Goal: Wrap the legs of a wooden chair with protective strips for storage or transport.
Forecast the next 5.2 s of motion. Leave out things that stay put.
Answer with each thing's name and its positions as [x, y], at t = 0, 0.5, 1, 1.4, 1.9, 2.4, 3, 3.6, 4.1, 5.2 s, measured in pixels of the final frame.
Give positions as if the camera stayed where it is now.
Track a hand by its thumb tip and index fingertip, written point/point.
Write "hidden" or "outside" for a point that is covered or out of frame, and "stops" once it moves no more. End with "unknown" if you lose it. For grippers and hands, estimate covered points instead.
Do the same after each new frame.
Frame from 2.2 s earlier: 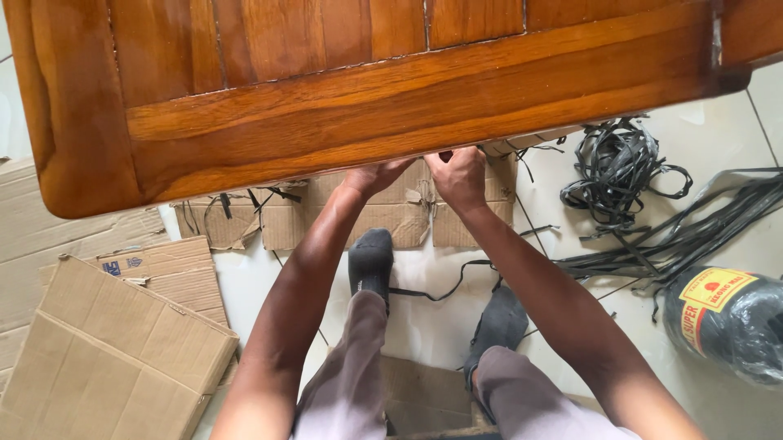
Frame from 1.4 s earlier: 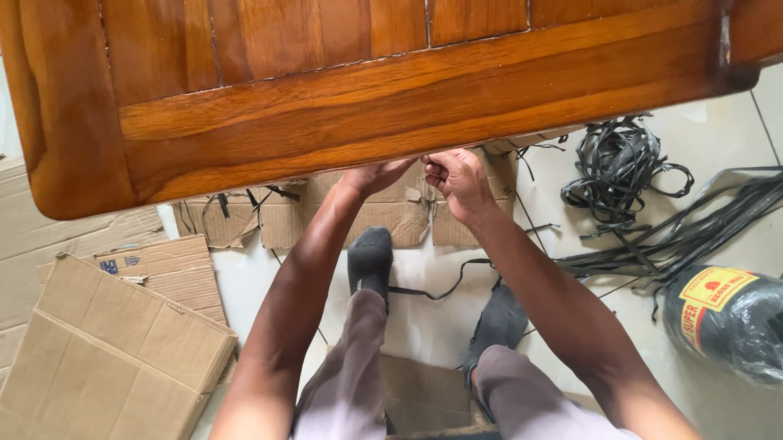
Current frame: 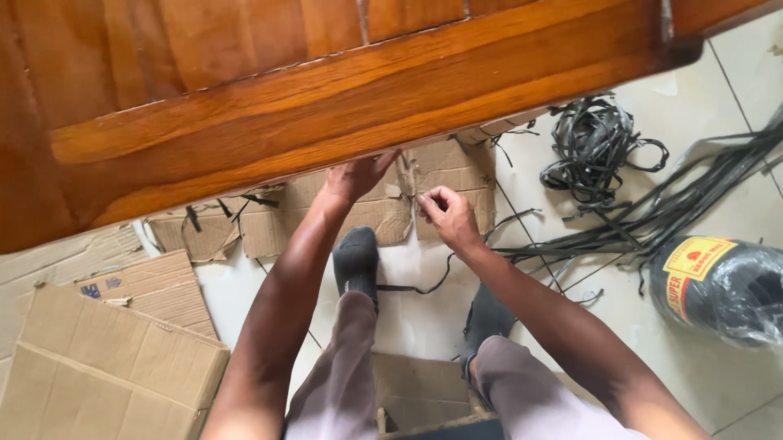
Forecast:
black plastic tie strip: [412, 193] [406, 173] [401, 152] [401, 152] [401, 152] [401, 152] [401, 152] [401, 152] [401, 152] hidden
black plastic tie strip: hidden hidden [578, 167] [621, 160] [500, 177] [434, 177] [418, 169] [399, 179] [384, 208] [400, 182]
left hand: [401, 149]/[390, 134] [423, 152]/[411, 135] [465, 211]/[467, 202] [463, 213]/[466, 204] [492, 207]/[492, 178] [426, 172]/[440, 175] [335, 149]/[359, 159] [387, 162]/[398, 171] [363, 148]/[349, 135] [363, 146]/[353, 128]
right hand: [421, 197]/[422, 204] [524, 178]/[522, 181] [568, 183]/[572, 171] [613, 158]/[623, 163] [505, 168]/[508, 165] [448, 185]/[440, 187] [476, 169]/[474, 186] [406, 177]/[406, 175] [385, 209]/[396, 218] [381, 182]/[374, 182]

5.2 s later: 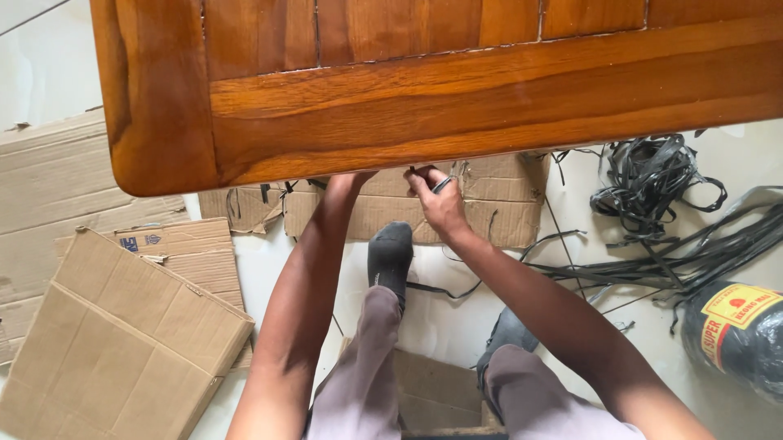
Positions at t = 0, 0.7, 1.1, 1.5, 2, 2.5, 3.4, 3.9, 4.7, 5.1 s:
left hand: [397, 139]/[389, 120] [390, 137]/[391, 123] [386, 134]/[382, 117] [390, 139]/[386, 118] [393, 142]/[392, 126] [386, 139]/[388, 124] [376, 137]/[387, 125] [394, 138]/[389, 121] [386, 136]/[385, 120] [396, 137]/[389, 131]
right hand: [414, 178]/[407, 177] [422, 122]/[429, 101] [449, 131]/[441, 123] [427, 156]/[422, 149] [423, 147]/[426, 134] [441, 146]/[435, 136] [436, 157]/[435, 155] [424, 156]/[431, 164] [427, 141]/[426, 138] [415, 157]/[413, 152]

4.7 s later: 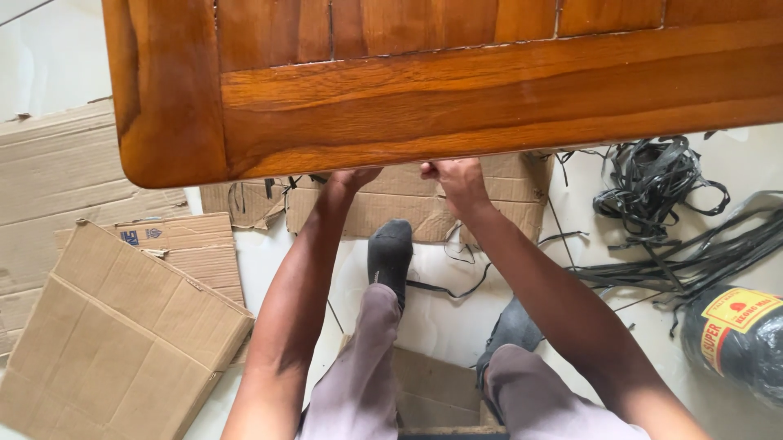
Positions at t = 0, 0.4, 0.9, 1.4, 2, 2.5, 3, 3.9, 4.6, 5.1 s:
black plastic tie strip: hidden hidden hidden hidden hidden hidden hidden [432, 170] [429, 163] [418, 127]
left hand: [391, 142]/[391, 126] [401, 144]/[395, 138] [373, 147]/[387, 127] [402, 145]/[399, 134] [398, 143]/[395, 133] [404, 143]/[399, 132] [404, 153]/[401, 133] [399, 144]/[395, 134] [407, 143]/[401, 130] [409, 145]/[410, 136]
right hand: [434, 150]/[432, 147] [421, 166]/[419, 160] [423, 160]/[426, 149] [427, 155]/[429, 146] [417, 158]/[422, 143] [426, 163]/[424, 156] [424, 165]/[423, 156] [428, 170]/[429, 172] [429, 178]/[431, 182] [457, 277]/[459, 274]

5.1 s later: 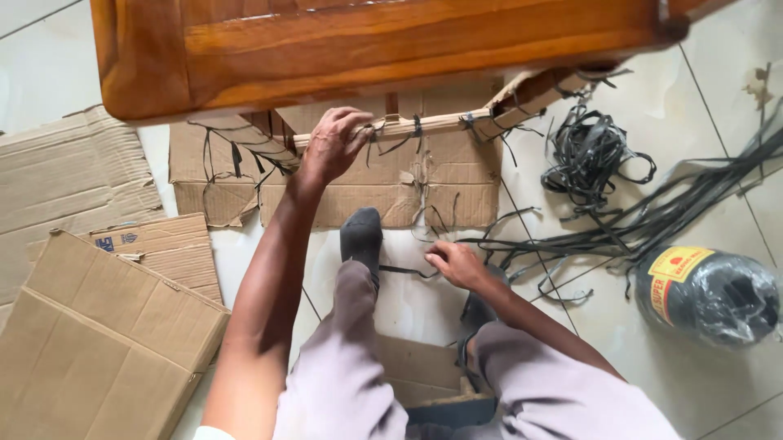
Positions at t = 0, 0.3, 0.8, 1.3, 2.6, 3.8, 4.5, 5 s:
tangled bundle of black plastic strips: [589, 154] [589, 154] [589, 154] [589, 154] [589, 154] [609, 112] [577, 121] [577, 121]
left hand: [371, 131]/[372, 123] [366, 196]/[366, 180] [366, 270]/[371, 259] [345, 281]/[353, 269] [364, 227]/[373, 223] [361, 236]/[372, 232] [368, 223]/[377, 218] [362, 223]/[373, 219]
right hand: [428, 255]/[430, 253] [463, 273]/[465, 269] [469, 283]/[469, 273] [487, 268]/[483, 259] [555, 174]/[557, 163] [726, 112]/[743, 100] [585, 168]/[583, 160] [549, 170]/[551, 172]

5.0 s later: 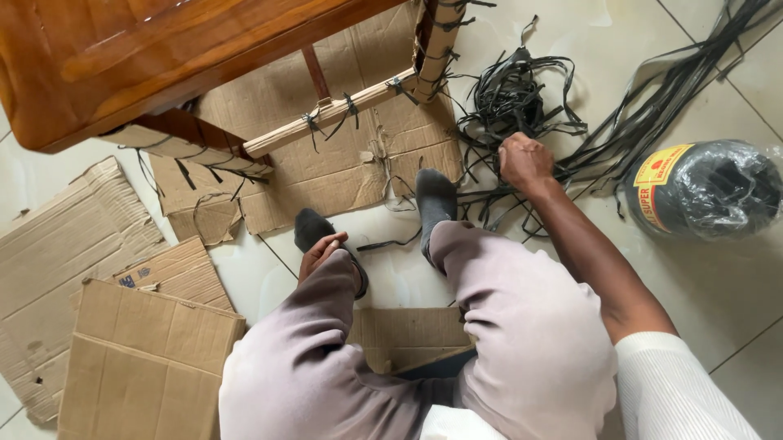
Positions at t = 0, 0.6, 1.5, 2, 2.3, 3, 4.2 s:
black plastic tie strip: [503, 152] [551, 111] [520, 86] [321, 162] [272, 161] [299, 189] [331, 180]
tangled bundle of black plastic strips: [509, 100] [502, 108] stops
left hand: [336, 244]/[346, 237] [329, 242]/[338, 234] [337, 183]/[340, 136] [288, 134]/[321, 128] [229, 133]/[261, 125] [247, 178]/[248, 173] [293, 138]/[287, 135]
right hand: [499, 151]/[504, 151] [559, 93]/[572, 73] [579, 42]/[585, 23] [304, 111]/[302, 77] [283, 174]/[274, 166] [344, 183]/[356, 187] [303, 158]/[298, 163]

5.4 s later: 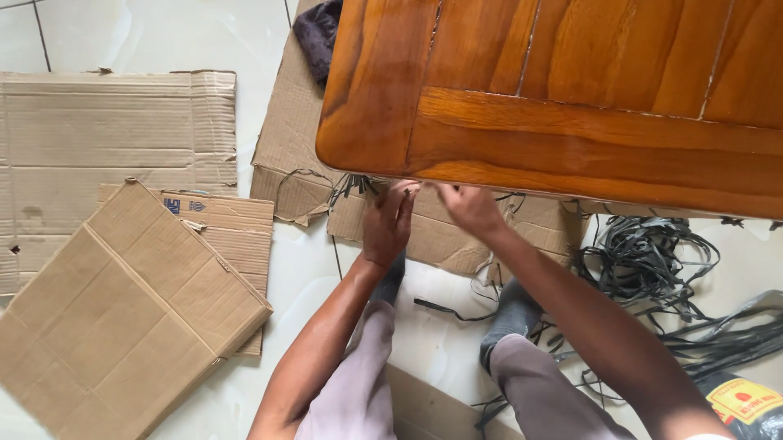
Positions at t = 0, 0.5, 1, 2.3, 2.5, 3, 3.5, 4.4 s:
black plastic tie strip: [420, 185] [438, 186] [438, 191] [421, 184] [420, 188] [417, 190] [424, 184] [433, 179]
left hand: [412, 194]/[415, 186] [436, 194]/[428, 195] [436, 200]/[441, 190] [417, 199]/[420, 198] [423, 206]/[423, 208] [410, 206]/[421, 215] [428, 222]/[427, 218] [431, 182]/[430, 174]
right hand: [439, 184]/[441, 178] [446, 157]/[441, 147] [448, 182]/[442, 193] [422, 208]/[420, 223] [422, 212]/[419, 218] [416, 226]/[409, 221] [414, 187]/[422, 184] [430, 189]/[426, 187]

